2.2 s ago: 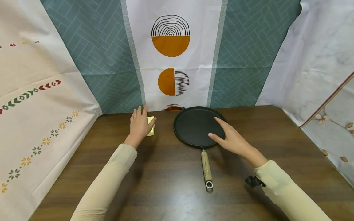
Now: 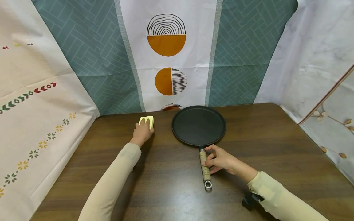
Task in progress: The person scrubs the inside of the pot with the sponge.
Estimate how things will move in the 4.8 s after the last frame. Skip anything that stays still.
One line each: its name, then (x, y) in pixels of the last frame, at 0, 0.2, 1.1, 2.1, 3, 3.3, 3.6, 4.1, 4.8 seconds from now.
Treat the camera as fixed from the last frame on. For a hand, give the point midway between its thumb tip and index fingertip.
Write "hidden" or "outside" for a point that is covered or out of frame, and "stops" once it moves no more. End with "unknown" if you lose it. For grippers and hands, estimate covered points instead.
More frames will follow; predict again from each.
yellow sponge: (146, 125) (148, 123) (170, 114) (198, 124) (202, 130) (205, 132) (206, 132) (212, 133) (215, 129)
left hand: (149, 123) (151, 122) (174, 116) (201, 128) (204, 135) (206, 137) (207, 138) (212, 137) (217, 132)

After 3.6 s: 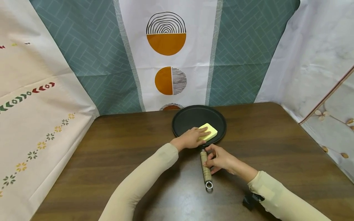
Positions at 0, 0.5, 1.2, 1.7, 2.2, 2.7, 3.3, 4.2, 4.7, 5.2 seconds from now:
yellow sponge: (207, 132) (213, 133) (216, 128) (216, 126) (216, 123) (215, 120) (213, 116) (194, 112) (190, 112) (187, 114)
left hand: (207, 138) (213, 137) (217, 132) (218, 129) (218, 126) (217, 122) (215, 118) (196, 112) (193, 113) (188, 115)

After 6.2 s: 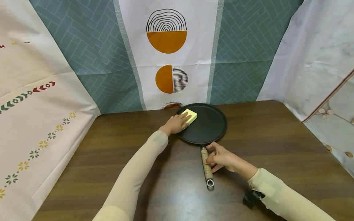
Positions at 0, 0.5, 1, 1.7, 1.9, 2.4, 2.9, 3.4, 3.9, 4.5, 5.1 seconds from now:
yellow sponge: (188, 117) (189, 122) (193, 127) (206, 130) (213, 130) (215, 128) (211, 123) (200, 118) (191, 115) (194, 112) (203, 114)
left hand: (189, 120) (191, 125) (194, 130) (207, 135) (212, 135) (216, 132) (212, 127) (201, 121) (192, 116) (196, 114) (206, 116)

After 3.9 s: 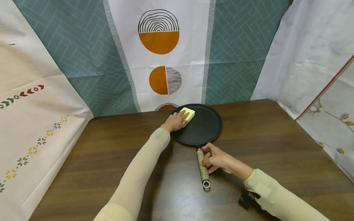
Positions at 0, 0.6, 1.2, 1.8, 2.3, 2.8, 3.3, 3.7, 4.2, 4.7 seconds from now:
yellow sponge: (185, 115) (188, 113) (198, 115) (204, 116) (208, 116) (210, 119) (212, 126) (210, 130) (208, 133) (205, 133)
left hand: (187, 117) (191, 114) (200, 117) (208, 117) (211, 119) (212, 123) (212, 130) (210, 135) (207, 137) (203, 138)

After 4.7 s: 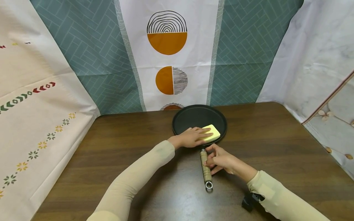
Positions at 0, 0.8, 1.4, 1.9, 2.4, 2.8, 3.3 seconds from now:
yellow sponge: (210, 133) (195, 129) (188, 122) (176, 117) (156, 118) (146, 122) (140, 125)
left hand: (208, 138) (194, 133) (189, 125) (178, 119) (158, 118) (148, 121) (143, 124)

